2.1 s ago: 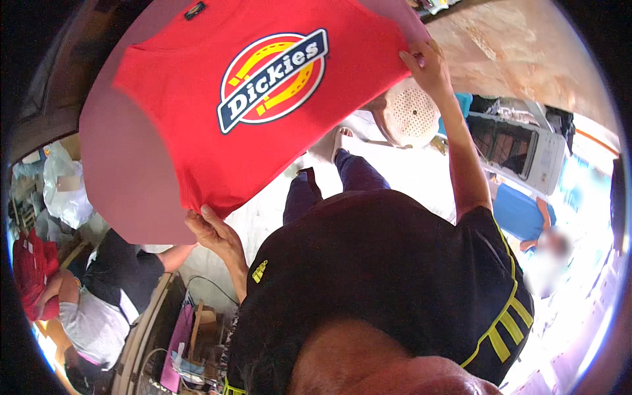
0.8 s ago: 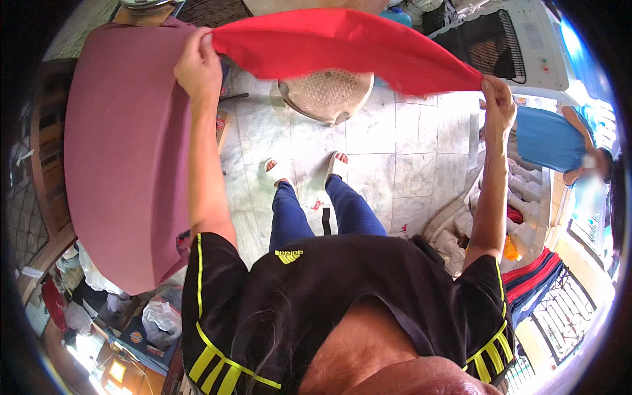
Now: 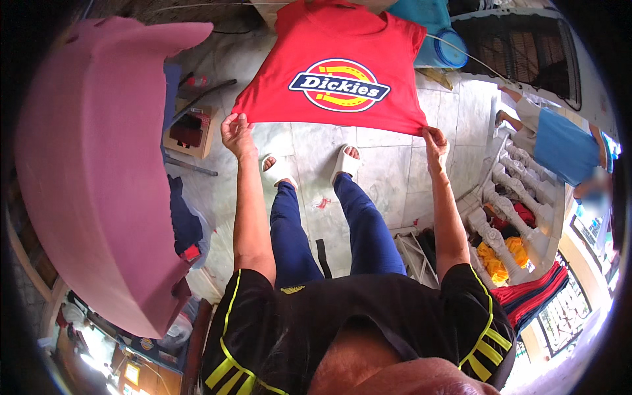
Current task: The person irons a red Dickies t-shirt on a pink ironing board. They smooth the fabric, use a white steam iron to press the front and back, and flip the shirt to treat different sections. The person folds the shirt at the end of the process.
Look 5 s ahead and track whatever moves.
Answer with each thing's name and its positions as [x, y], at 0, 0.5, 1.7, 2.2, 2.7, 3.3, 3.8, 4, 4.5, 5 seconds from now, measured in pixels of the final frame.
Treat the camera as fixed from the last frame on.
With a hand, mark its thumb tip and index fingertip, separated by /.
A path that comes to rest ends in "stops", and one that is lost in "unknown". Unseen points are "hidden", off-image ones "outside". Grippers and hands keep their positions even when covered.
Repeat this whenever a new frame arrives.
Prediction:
red Dickies sleeveless shirt: hidden hidden hidden [178, 266] [147, 264] [144, 294] outside outside outside [93, 313]
left hand: [242, 113]/[235, 114] [303, 80]/[281, 62] [273, 167]/[266, 168] [225, 237]/[224, 233] [171, 262]/[173, 264] [147, 295]/[150, 290] [142, 380]/[144, 380] outside [174, 346]/[166, 341] [114, 331]/[109, 331]
right hand: [425, 130]/[423, 127] [387, 74]/[403, 57] [319, 87]/[312, 71] [130, 296]/[125, 294] [106, 295]/[85, 275] [109, 288]/[85, 263] [156, 340]/[130, 338] [173, 390]/[166, 390] unknown

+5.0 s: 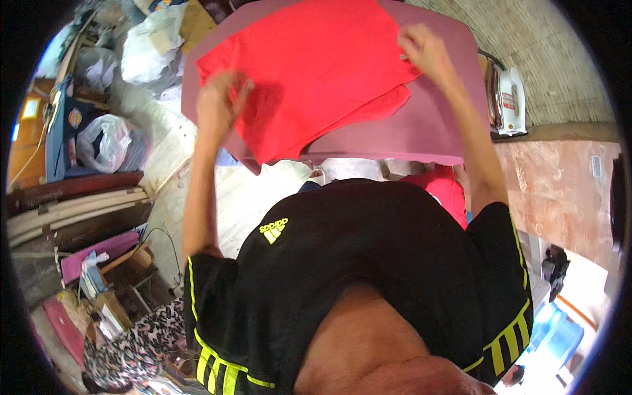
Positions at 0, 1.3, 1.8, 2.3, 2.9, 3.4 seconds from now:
red Dickies sleeveless shirt: [311, 74] [331, 81] [227, 143] [141, 290] [230, 265] [108, 233]
left hand: [250, 86]/[242, 76] [259, 149]/[256, 137] [141, 265]/[122, 268] [163, 370]/[156, 368] [211, 333]/[213, 339] [112, 350]/[103, 354]
right hand: [401, 39]/[402, 33] outside unknown

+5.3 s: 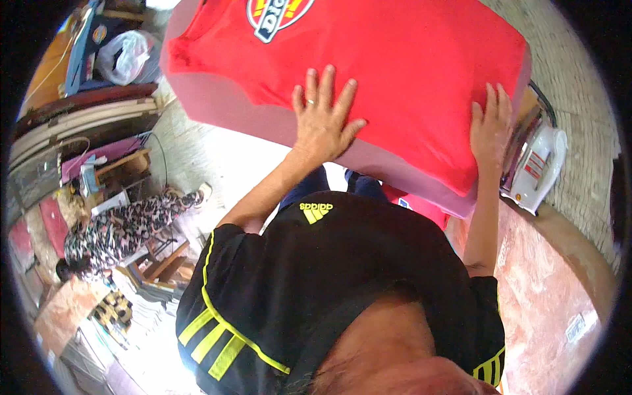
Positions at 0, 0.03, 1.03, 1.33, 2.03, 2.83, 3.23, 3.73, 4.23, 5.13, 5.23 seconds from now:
red Dickies sleeveless shirt: [370, 64] [367, 65] [322, 34] [325, 34] [303, 53] [316, 71] [342, 69] [332, 70] [327, 46] [339, 44] [350, 38]
left hand: [366, 121]/[361, 83] [360, 126]/[356, 90] [172, 64]/[174, 70] [177, 56]/[175, 65] [175, 59]/[174, 68] [264, 111]/[260, 98] [254, 102]/[261, 98] [242, 106]/[256, 97] [271, 86]/[267, 74] [304, 4]/outside outside
right hand: [473, 95]/[484, 76] [476, 100]/[487, 81] [259, 118]/[262, 108] outside [196, 35]/[200, 24] [334, 61]/[334, 46] [464, 159]/[476, 159] [482, 164]/[483, 162] [476, 175]/[481, 174] [472, 178]/[475, 175] [472, 181]/[475, 178]

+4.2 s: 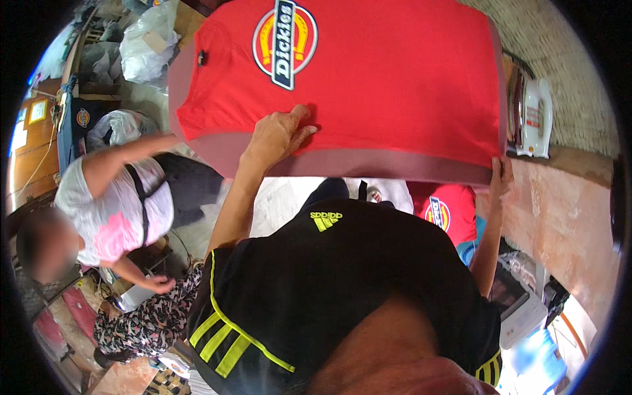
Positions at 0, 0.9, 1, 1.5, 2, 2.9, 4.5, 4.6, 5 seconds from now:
red Dickies sleeveless shirt: [351, 79] [355, 82] [360, 75] [386, 88] [385, 91] [355, 75] stops
white steam iron: [532, 117] [532, 117] [532, 117] [532, 117] [532, 117] [535, 119] [482, 44] [475, 28] [495, 97]
left hand: [311, 126]/[303, 115] [316, 42]/[308, 16] [338, 30]/[328, 9] [477, 25]/[483, 28] [488, 58]/[491, 38] [462, 193]/[481, 168] [421, 122]/[411, 85] [420, 123]/[411, 87] [425, 126]/[419, 88]
right hand: [495, 158]/[498, 156] [493, 162]/[494, 158] [494, 164]/[495, 161] [483, 166]/[489, 163] [481, 163]/[485, 158] [545, 98]/[543, 105] [483, 5]/[488, 14] outside/[481, 2] [504, 71]/[505, 75]

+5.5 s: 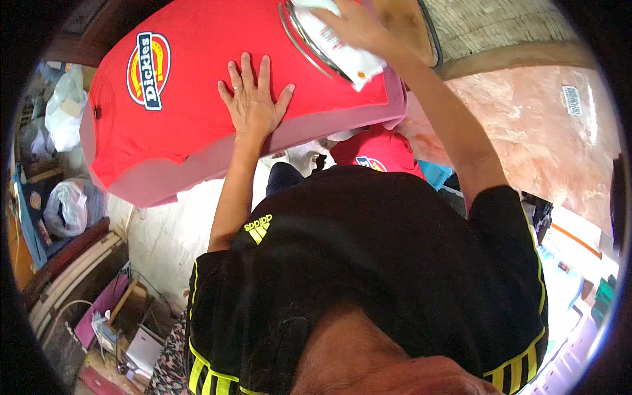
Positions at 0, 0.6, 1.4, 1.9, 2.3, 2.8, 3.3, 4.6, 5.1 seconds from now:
white steam iron: [331, 41] [283, 84] [208, 152] [195, 139] [206, 84] [213, 18] outside [243, 18] [202, 7]
left hand: [290, 86]/[266, 56] [240, 127]/[206, 120] [189, 157]/[187, 165] [156, 144]/[154, 137] [187, 78]/[171, 65] [192, 80]/[171, 67] [191, 85]/[169, 71] [183, 80]/[164, 70] [191, 73]/[172, 61]
right hand: [314, 17]/[324, 18] [260, 71]/[271, 64] [197, 145]/[210, 129] [202, 131]/[211, 114] [209, 62]/[228, 67] outside outside [216, 8]/[228, 5] outside

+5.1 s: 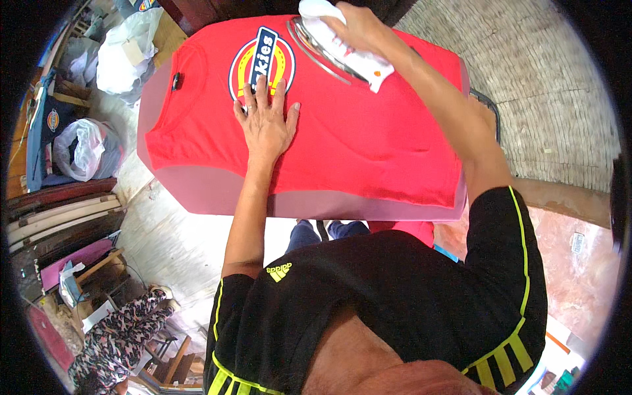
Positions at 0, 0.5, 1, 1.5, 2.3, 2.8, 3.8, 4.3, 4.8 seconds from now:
white steam iron: [339, 47] [395, 66] [437, 102] [447, 116] [450, 180] [388, 146] [323, 158] [371, 179] [316, 173]
left hand: [296, 105]/[280, 81] [311, 93]/[293, 67] unknown
right hand: [322, 19]/[334, 18] [390, 41]/[398, 37] [443, 73]/[452, 76] [457, 95]/[465, 92] [461, 157]/[467, 149] [378, 123]/[382, 109] [315, 148]/[325, 133] [382, 181]/[380, 166] [338, 175]/[328, 155]

